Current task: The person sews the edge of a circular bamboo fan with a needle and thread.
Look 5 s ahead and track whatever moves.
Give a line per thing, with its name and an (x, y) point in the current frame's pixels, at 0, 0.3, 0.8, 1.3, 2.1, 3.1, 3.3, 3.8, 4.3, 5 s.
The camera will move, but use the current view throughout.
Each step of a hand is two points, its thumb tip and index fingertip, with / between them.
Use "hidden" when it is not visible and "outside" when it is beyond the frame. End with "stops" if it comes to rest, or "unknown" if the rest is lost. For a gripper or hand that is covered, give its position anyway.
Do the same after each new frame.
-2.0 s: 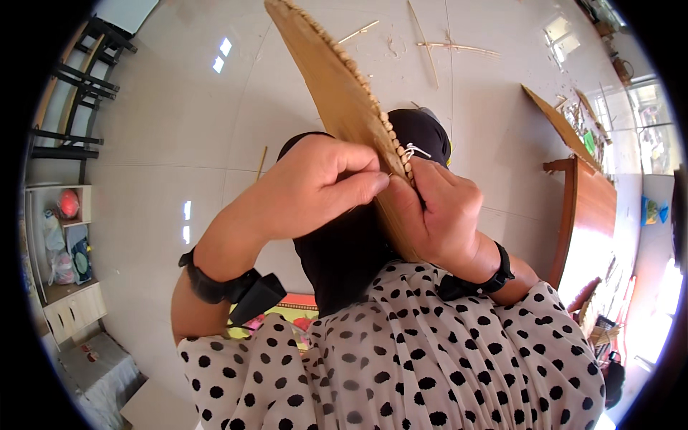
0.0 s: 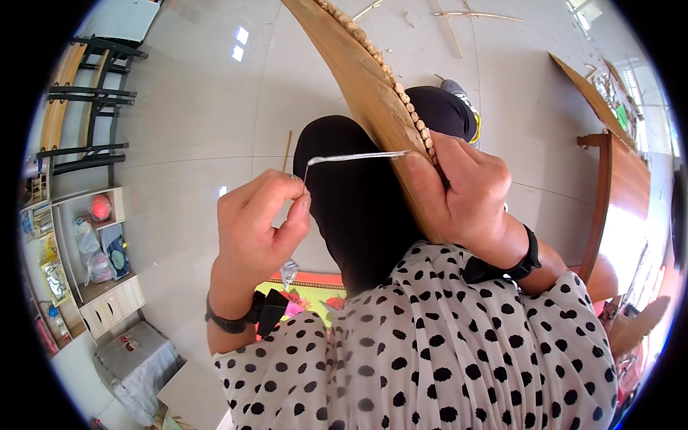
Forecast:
round bamboo fan: (376, 102) (373, 98) (376, 81) (380, 81) (387, 77) (384, 116) (382, 118) (382, 108) (381, 108) (392, 108)
needle with white thread: (306, 177) (274, 180) (297, 207) (356, 222) hidden (353, 180) (363, 211) (415, 169) (419, 165) (299, 198)
left hand: (299, 198)/(297, 196) (259, 191)/(260, 186) (310, 215)/(306, 197) (347, 235)/(348, 226) (383, 232)/(379, 227) (329, 196)/(332, 182) (343, 219)/(351, 200) (392, 179)/(393, 175) (396, 174)/(395, 173) (289, 188)/(290, 180)
right hand: (409, 157)/(423, 142) (413, 157)/(427, 146) (407, 166)/(430, 152) (395, 182)/(422, 158) (418, 185)/(430, 152) (431, 171)/(447, 131) (435, 169)/(453, 134) (446, 168)/(462, 142) (447, 166)/(459, 144) (432, 166)/(447, 138)

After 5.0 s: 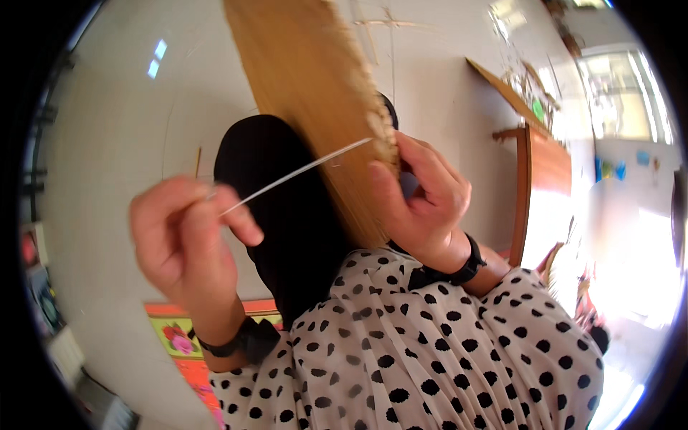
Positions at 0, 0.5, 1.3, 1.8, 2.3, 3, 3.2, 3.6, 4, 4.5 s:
round bamboo fan: (323, 102) (332, 67) (308, 119) (291, 123) (267, 96) (285, 104) (284, 103) (287, 103) stops
needle with white thread: (220, 215) (139, 146) hidden hidden (174, 327) (317, 150) (316, 147) stops
left hand: (207, 203)/(208, 192) (73, 285)/(116, 256) (362, 154)/(353, 185) (232, 186)/(231, 180) (118, 257)/(113, 228) (277, 184)/(280, 160) (276, 181)/(280, 158) (276, 177)/(282, 153) stops
right hand: (368, 164)/(385, 131) (322, 182)/(344, 140) (293, 281)/(305, 198) (279, 287)/(283, 213) (295, 223)/(300, 170) (345, 162)/(355, 123) (347, 160)/(355, 122) stops

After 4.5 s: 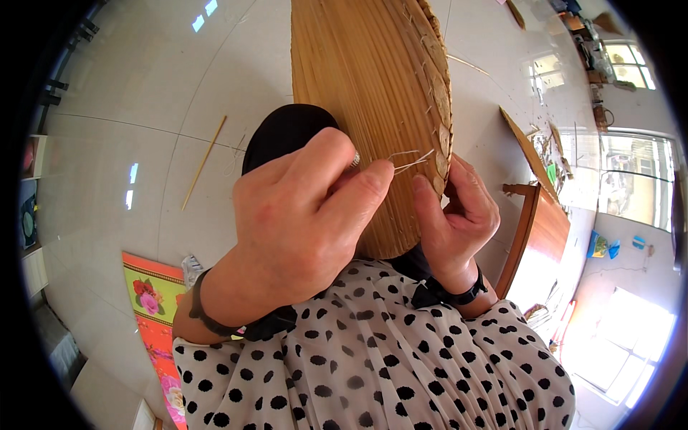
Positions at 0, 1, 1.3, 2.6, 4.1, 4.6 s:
round bamboo fan: (376, 107) (316, 101) (323, 100) (342, 145) (318, 114) (317, 129)
needle with white thread: (410, 164) (294, 221) (288, 224) (362, 209) (319, 221) (338, 212)
left hand: (356, 181)/(379, 162) (275, 225)/(279, 220) (268, 231)/(280, 220) (318, 239)/(340, 218) (302, 248)/(322, 215) (300, 259)/(336, 209)
right hand: (414, 181)/(435, 151) (346, 238)/(364, 182) (346, 238)/(362, 186) (374, 222)/(390, 178) (349, 242)/(364, 190) (353, 236)/(370, 189)

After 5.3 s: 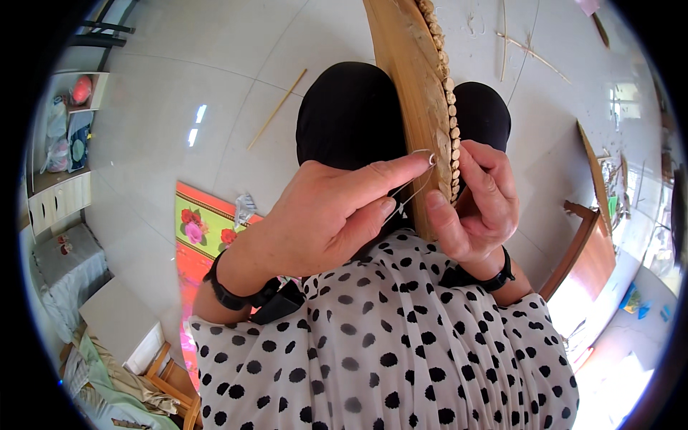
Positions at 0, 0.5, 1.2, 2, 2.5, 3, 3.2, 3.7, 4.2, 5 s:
round bamboo fan: (421, 102) (421, 93) (407, 64) (417, 62) (421, 64) (425, 68) (423, 67) (423, 62) (420, 62) (434, 63)
needle with white thread: (431, 160) (414, 177) (385, 173) (380, 173) (376, 171) (373, 178) (379, 176) (378, 166) (409, 133) (438, 121)
left hand: (380, 206)/(420, 159) (376, 206)/(392, 186) (367, 185)/(374, 177) (364, 195)/(385, 163) (355, 201)/(385, 163) (360, 179)/(370, 172) (368, 175)/(371, 168) (368, 172)/(367, 165) (376, 161)/(372, 161) (391, 156)/(389, 135)
right hand: (432, 188)/(451, 142) (426, 192)/(448, 147) (412, 193)/(438, 148) (413, 195)/(440, 152) (413, 197)/(440, 153) (413, 196)/(439, 155) (413, 197)/(439, 153) (412, 188)/(443, 140) (407, 190)/(435, 144) (410, 189)/(442, 140)

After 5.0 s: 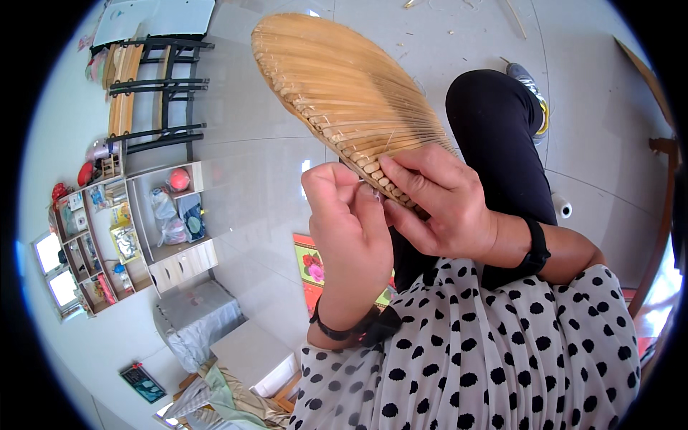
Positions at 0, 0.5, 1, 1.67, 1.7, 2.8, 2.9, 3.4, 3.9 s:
round bamboo fan: (355, 107) (345, 102) (332, 117) (371, 63) (373, 57) (460, 86) (462, 91) (460, 94) (419, 90)
needle with white thread: (389, 145) (393, 122) hidden hidden hidden (455, 122) (461, 129) (460, 164) (435, 166)
left hand: (363, 189)/(347, 177) (306, 180)/(283, 136) (290, 116)/(296, 85) (325, 63)/(311, 57) (327, 62)/(313, 56) (478, 206)/(454, 152) (480, 214)/(460, 157) (469, 237)/(465, 189) (425, 171)/(417, 167)
right hand: (395, 206)/(387, 162) (402, 197)/(389, 153) (403, 132)/(376, 103) outside outside (473, 146)/(498, 102) (474, 151)/(502, 111) (468, 169)/(495, 147) (444, 174)/(463, 161)

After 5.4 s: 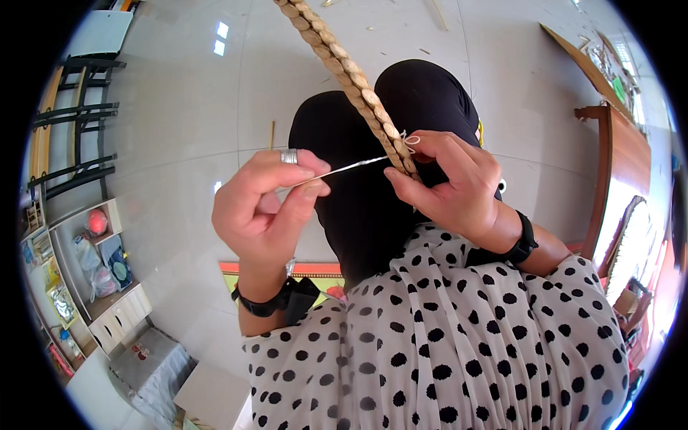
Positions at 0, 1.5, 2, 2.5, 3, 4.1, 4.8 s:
round bamboo fan: (355, 86) (353, 59) (357, 59) (351, 60) (357, 56) (360, 92) (359, 92)
needle with white thread: (308, 181) (351, 186) (324, 206) (335, 238) (405, 210) (374, 169) (344, 159)
left hand: (313, 181)/(306, 174) (345, 195)/(349, 192) (316, 215)/(328, 206) (336, 235)/(343, 240) (392, 200)/(405, 210) (343, 177)/(368, 179) (330, 161)/(335, 144)
right hand: (392, 169)/(414, 146) (397, 154)/(416, 129) (410, 169)/(421, 147) (409, 176)/(415, 143) (392, 147)/(408, 113) (415, 140)/(426, 114) (420, 141)/(430, 119)

